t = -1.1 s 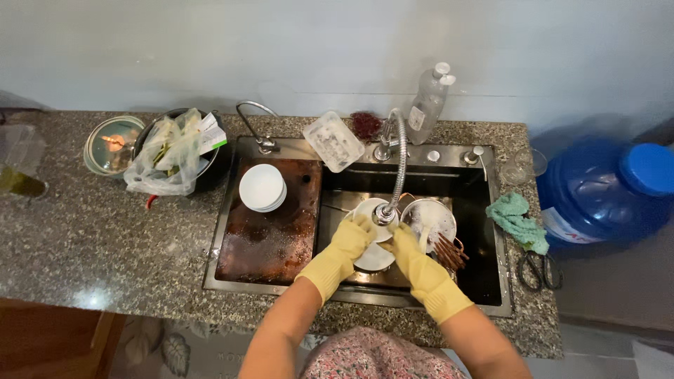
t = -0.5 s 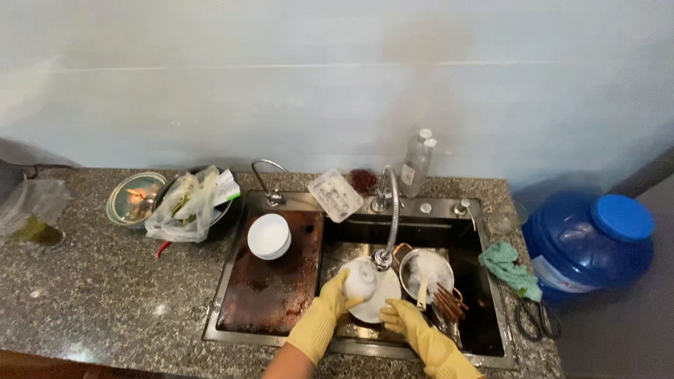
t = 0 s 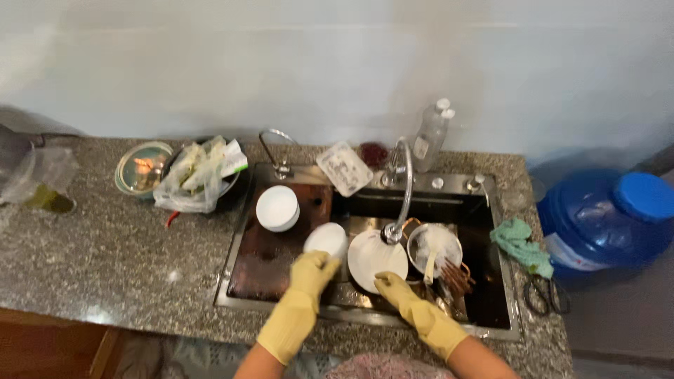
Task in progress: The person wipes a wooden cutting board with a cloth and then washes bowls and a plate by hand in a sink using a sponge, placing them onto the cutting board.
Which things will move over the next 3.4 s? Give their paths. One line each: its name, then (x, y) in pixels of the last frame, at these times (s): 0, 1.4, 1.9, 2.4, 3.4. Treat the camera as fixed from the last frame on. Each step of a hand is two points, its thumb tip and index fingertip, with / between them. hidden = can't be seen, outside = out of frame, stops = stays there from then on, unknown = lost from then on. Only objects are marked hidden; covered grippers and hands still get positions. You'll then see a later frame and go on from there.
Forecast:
small white bowl: (325, 243) (270, 256) stops
left hand: (341, 265)/(326, 272) (361, 285)/(361, 271) (346, 258)/(353, 265) (380, 247)/(379, 248) (367, 298)/(363, 278)
right hand: (374, 285)/(374, 280) (388, 271)/(379, 264) (391, 258)/(393, 268) (398, 269)/(389, 258) (412, 210)/(408, 210)

